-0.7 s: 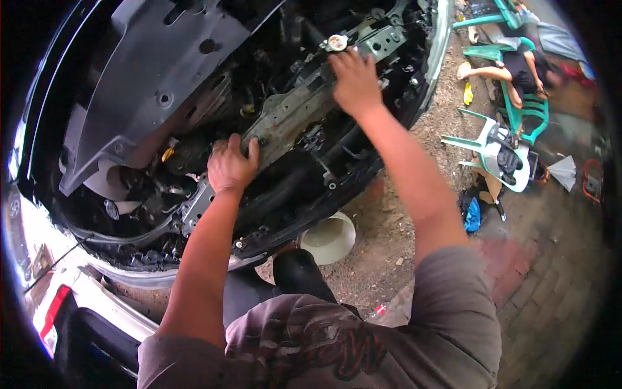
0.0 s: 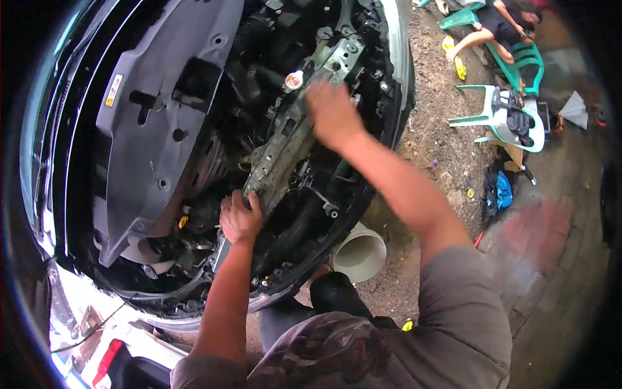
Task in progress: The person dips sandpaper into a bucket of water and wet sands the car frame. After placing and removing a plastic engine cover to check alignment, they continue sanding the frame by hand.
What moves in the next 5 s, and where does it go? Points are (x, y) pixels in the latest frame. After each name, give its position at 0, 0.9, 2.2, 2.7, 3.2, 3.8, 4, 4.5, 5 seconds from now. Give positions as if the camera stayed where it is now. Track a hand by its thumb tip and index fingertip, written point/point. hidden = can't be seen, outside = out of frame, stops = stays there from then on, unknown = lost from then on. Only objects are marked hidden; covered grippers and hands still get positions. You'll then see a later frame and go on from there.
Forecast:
small piece of dark gray sandpaper: (330, 94) (336, 102) (335, 122) (343, 106) (345, 91) (323, 143) (342, 105) (324, 136) (337, 137)
right hand: (319, 108)/(315, 89) (315, 101)/(327, 79) (314, 121)/(325, 99) (320, 111)/(332, 88) (323, 98)/(338, 78) (301, 138)/(312, 115) (320, 104)/(334, 85) (301, 131)/(326, 106) (318, 135)/(332, 119)

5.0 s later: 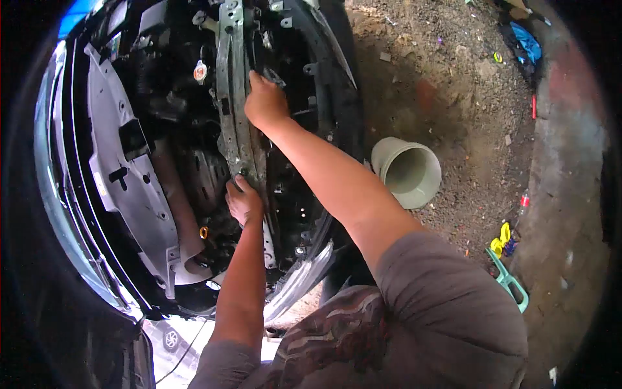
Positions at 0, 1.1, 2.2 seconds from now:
small piece of dark gray sandpaper: (271, 81) (262, 74) (253, 71)
left hand: (241, 175)/(231, 181) (242, 105)/(217, 107) (240, 100)/(219, 108)
right hand: (251, 93)/(254, 70) (239, 85)/(254, 59) (233, 78)/(252, 60)

